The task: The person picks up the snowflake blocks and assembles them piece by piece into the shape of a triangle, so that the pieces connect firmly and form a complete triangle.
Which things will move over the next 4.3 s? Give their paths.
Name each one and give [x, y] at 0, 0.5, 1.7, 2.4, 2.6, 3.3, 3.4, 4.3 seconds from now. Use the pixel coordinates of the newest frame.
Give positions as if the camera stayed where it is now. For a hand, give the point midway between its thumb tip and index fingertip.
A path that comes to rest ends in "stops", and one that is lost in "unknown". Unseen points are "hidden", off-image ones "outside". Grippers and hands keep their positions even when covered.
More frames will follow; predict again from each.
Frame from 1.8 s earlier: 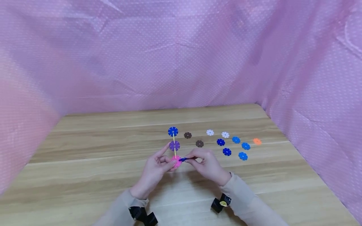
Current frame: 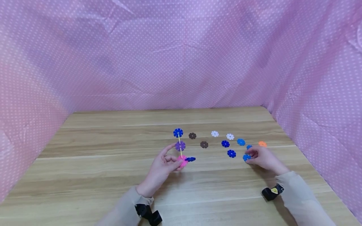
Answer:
light blue snowflake block: [247, 158] [246, 156] [203, 153] [198, 155] [199, 155] [200, 158] stops
right hand: [246, 160] [242, 159] [201, 153] [197, 154] [196, 155] [197, 158] [197, 158] [205, 156]

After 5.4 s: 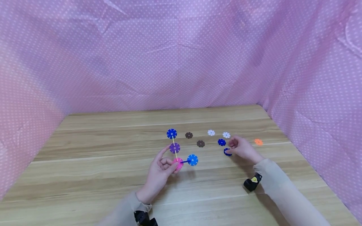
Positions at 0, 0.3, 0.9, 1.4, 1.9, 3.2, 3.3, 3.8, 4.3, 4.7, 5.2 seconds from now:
dark blue snowflake block: [227, 152] [227, 151] [228, 151] [217, 158] [203, 158] [198, 155] stops
right hand: [226, 150] [225, 151] [226, 153] [214, 161] [202, 161] [198, 157] [198, 157] [198, 160] [198, 159] [198, 159] [199, 156]

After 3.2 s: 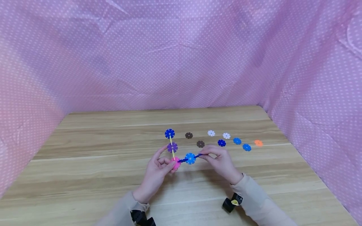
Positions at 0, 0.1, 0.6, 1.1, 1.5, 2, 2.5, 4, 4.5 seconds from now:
right hand: [198, 157] [198, 158] [198, 160] [199, 160] [198, 159] [199, 157] [208, 141] [199, 146] [200, 148]

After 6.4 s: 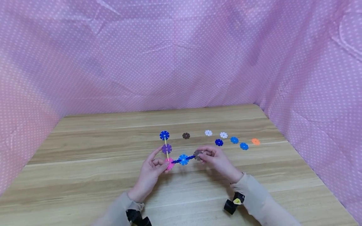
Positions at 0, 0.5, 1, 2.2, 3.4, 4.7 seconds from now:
multicolored snowflake block assembly: [167, 151] [168, 151] [167, 153] [155, 146] [148, 147] [152, 149]
light blue snowflake block: [183, 160] [184, 162] [183, 163] [172, 154] [165, 155] [169, 158]
dark blue snowflake block: [191, 158] [191, 160] [190, 161] [179, 152] [173, 152] [176, 155]
brown snowflake block: [199, 155] [198, 157] [197, 159] [186, 151] [179, 150] [183, 153]
brown snowflake block: [186, 136] [186, 136] [186, 136] [186, 136] [186, 137] [193, 152]
left hand: [164, 156] [164, 157] [163, 159] [151, 152] [144, 153] [147, 154]
right hand: [197, 154] [197, 158] [196, 159] [191, 145] [184, 139] [195, 152]

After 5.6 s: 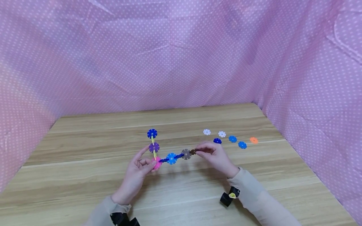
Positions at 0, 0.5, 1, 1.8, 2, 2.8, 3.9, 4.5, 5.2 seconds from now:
multicolored snowflake block assembly: [154, 149] [158, 150] [159, 152] [165, 162] [170, 165] [175, 167] [175, 168] [173, 161] [173, 159]
light blue snowflake block: [171, 159] [175, 159] [175, 161] [182, 168] [184, 172] [191, 175] [191, 175] [188, 170] [186, 166]
dark blue snowflake block: [179, 156] [183, 157] [182, 158] [189, 166] [191, 170] [198, 172] [198, 173] [195, 168] [193, 165]
brown snowflake block: [186, 154] [190, 155] [190, 156] [196, 163] [198, 167] [204, 170] [203, 170] [201, 166] [199, 163]
brown snowflake block: [193, 152] [197, 152] [196, 153] [203, 160] [204, 164] [210, 167] [210, 167] [207, 164] [203, 163]
dark blue snowflake block: [217, 141] [217, 141] [217, 141] [217, 141] [217, 141] [217, 141] [212, 139] [188, 141] [181, 143]
left hand: [150, 155] [154, 156] [155, 158] [153, 150] [159, 148] [170, 152] [169, 152] [168, 146] [169, 145]
right hand: [195, 153] [198, 152] [197, 154] [202, 163] [204, 167] [213, 154] [209, 142] [189, 142] [180, 141]

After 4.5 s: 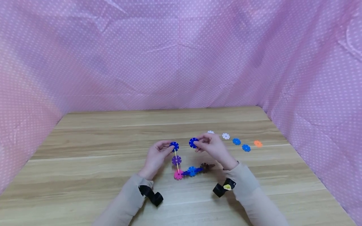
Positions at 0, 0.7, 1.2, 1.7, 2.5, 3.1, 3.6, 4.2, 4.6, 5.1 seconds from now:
light blue snowflake block: [192, 171] [191, 168] [191, 169] [191, 164] [191, 167] stops
dark blue snowflake block: [199, 169] [198, 167] [198, 168] [197, 162] [198, 167] stops
dark blue snowflake block: [194, 143] [186, 145] stops
light blue snowflake block: [246, 148] [246, 148] [246, 148] [246, 148] [246, 148] [246, 148] [245, 148] [244, 149] [244, 148] [231, 144]
right hand: [193, 143] [185, 143] [184, 145] [185, 147] [187, 147] [234, 139] [245, 145] [245, 148] [243, 150] [230, 147]

